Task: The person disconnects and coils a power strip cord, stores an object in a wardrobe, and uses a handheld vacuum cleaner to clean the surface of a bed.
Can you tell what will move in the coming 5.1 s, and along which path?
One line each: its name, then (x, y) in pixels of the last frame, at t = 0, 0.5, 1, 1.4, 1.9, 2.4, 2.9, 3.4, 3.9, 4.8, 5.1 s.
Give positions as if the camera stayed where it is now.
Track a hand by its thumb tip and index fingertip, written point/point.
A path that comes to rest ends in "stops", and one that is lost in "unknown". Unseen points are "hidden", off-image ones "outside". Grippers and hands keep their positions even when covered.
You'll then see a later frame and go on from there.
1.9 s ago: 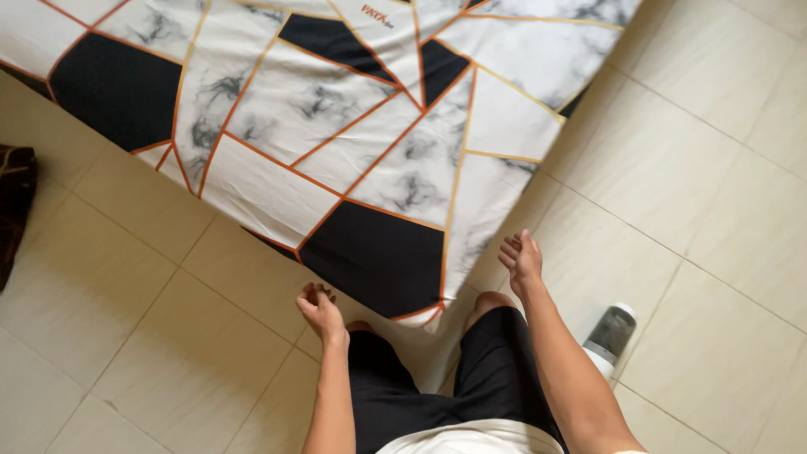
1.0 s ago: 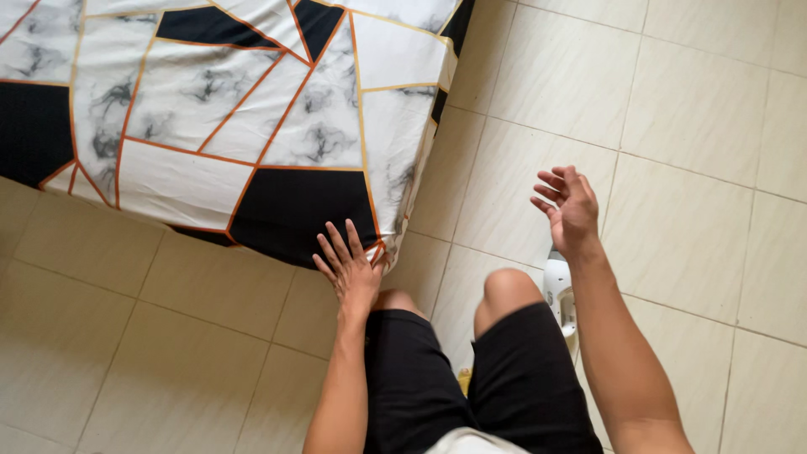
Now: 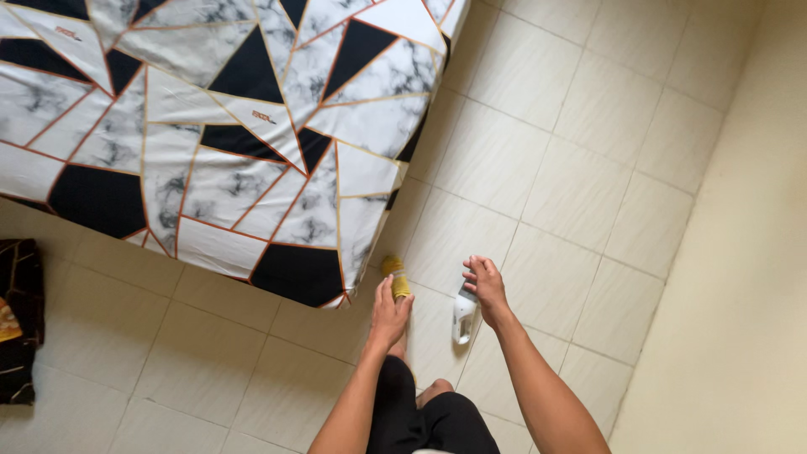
left hand: (411, 299)/(389, 278) (418, 204)/(391, 190) (407, 151)/(415, 156) (414, 164)/(421, 159) (405, 187)/(411, 180) (404, 177)/(404, 171) (403, 165)/(401, 160) (416, 135)/(414, 131) (455, 71)/(451, 78) outside outside
right hand: (475, 260)/(470, 260) (482, 163)/(479, 170) (506, 71)/(498, 94) (477, 61)/(470, 81) (454, 66)/(443, 84) (443, 64)/(436, 79) (436, 73)/(428, 88) (453, 36)/(440, 49) outside outside outside

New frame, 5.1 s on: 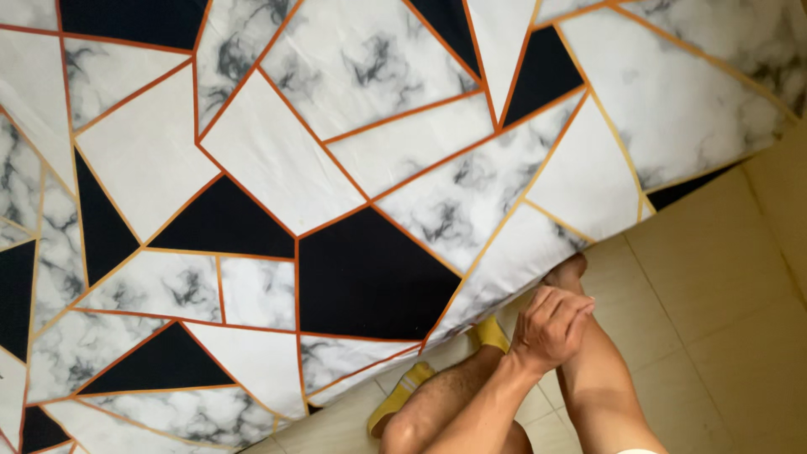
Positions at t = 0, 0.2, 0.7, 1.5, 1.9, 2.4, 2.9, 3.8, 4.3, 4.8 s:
left hand: (581, 304)/(582, 296) (579, 257)/(589, 234) (577, 254)/(603, 224) (586, 252)/(617, 229) (593, 311)/(600, 283) (589, 386)/(572, 359) outside outside outside outside
right hand: (569, 242)/(554, 231) (544, 247)/(530, 238) (637, 183)/(623, 175) (669, 128)/(660, 124) (688, 197)/(679, 193) (654, 286)/(653, 283) outside/(522, 451) outside outside outside

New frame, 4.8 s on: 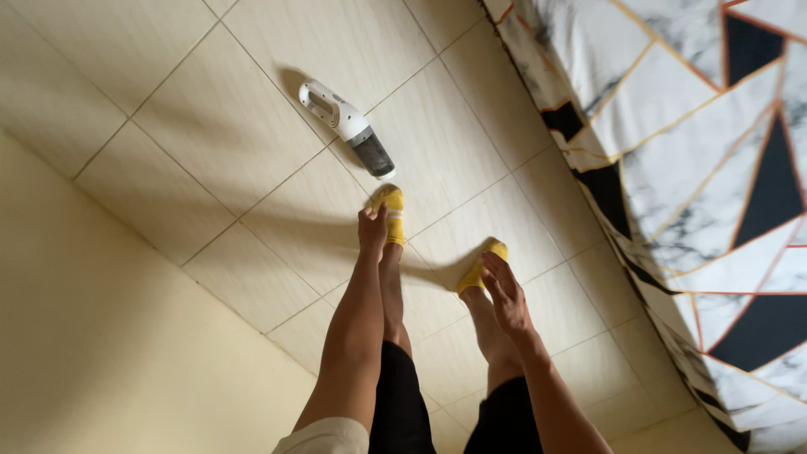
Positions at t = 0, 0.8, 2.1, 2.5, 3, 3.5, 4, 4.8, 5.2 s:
white handheld vacuum cleaner: (349, 126) (372, 144) (707, 441) outside outside outside outside outside outside
left hand: (383, 202)/(371, 207) (386, 177)/(355, 153) (721, 452)/(738, 436) (713, 406)/(721, 388) (764, 407)/(766, 390) (786, 434)/(784, 415) outside outside/(787, 447) outside/(782, 441)
right hand: (486, 271)/(488, 252) (452, 267)/(460, 255) outside outside outside outside outside outside outside

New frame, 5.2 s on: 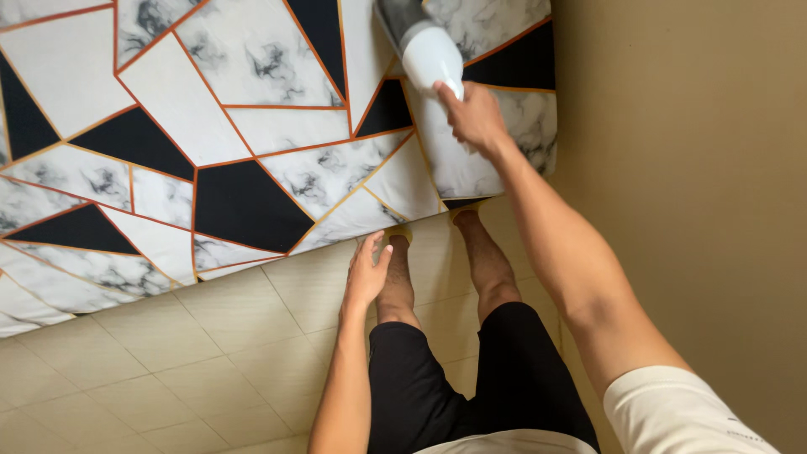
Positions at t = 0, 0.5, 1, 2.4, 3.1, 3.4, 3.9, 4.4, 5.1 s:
white handheld vacuum cleaner: (425, 45) outside (482, 5) (543, 138) (533, 150) (545, 175) (556, 160) (546, 28) outside
left hand: (390, 248)/(381, 231) (447, 234)/(438, 217) (434, 229)/(425, 214) (451, 220)/(441, 204) (457, 221)/(449, 204) (461, 218)/(452, 201) (461, 212)/(453, 196) (475, 203)/(466, 188) (490, 181)/(480, 167)
right hand: (438, 84)/(450, 112) outside/(563, 19) (496, 24)/(496, 56) (540, 186)/(549, 173) (545, 199)/(554, 185) (549, 231)/(558, 223) (563, 208)/(563, 223) (542, 87)/(546, 107) outside

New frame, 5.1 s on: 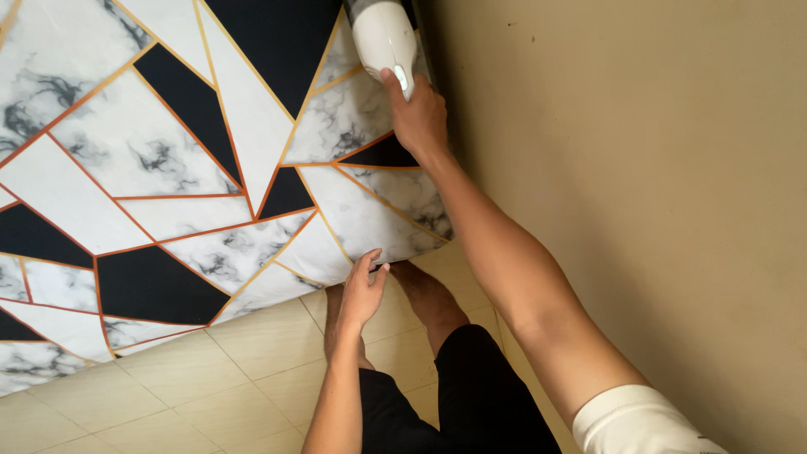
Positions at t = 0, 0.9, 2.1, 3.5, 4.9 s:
white handheld vacuum cleaner: (382, 28) (329, 95) (327, 94) (327, 94) (337, 222)
small black garment: hidden hidden hidden (448, 161) (298, 358)
left hand: (387, 265)/(380, 249) (285, 96)/(277, 85) outside (291, 118)/(272, 85) (303, 370)/(282, 358)
right hand: (385, 72)/(404, 90) (355, 140)/(367, 134) outside (443, 192)/(453, 188) (353, 264)/(376, 251)

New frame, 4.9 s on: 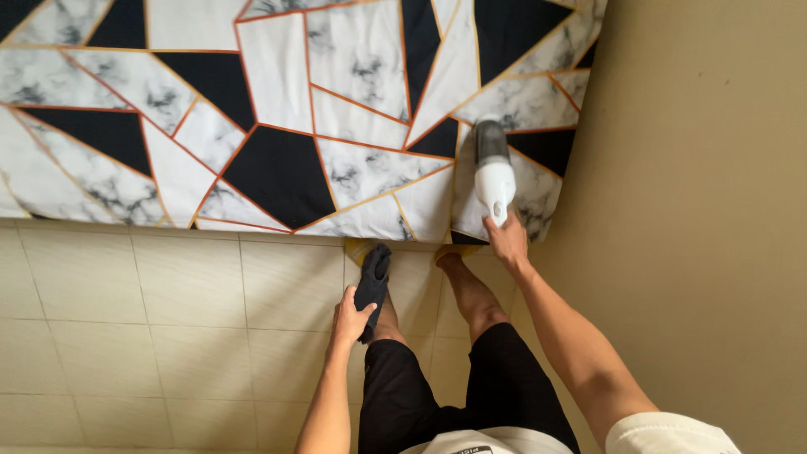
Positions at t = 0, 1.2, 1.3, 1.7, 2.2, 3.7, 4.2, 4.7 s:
white handheld vacuum cleaner: (493, 173) (163, 343) (122, 363) outside outside outside outside outside
small black garment: (372, 290) (169, 402) (135, 425) outside outside outside outside outside
left hand: (374, 301)/(355, 285) (174, 419)/(156, 405) (139, 438)/(116, 422) outside outside outside outside outside
right hand: (485, 213)/(498, 214) (195, 373)/(201, 355) (157, 395)/(166, 378) outside outside outside outside outside

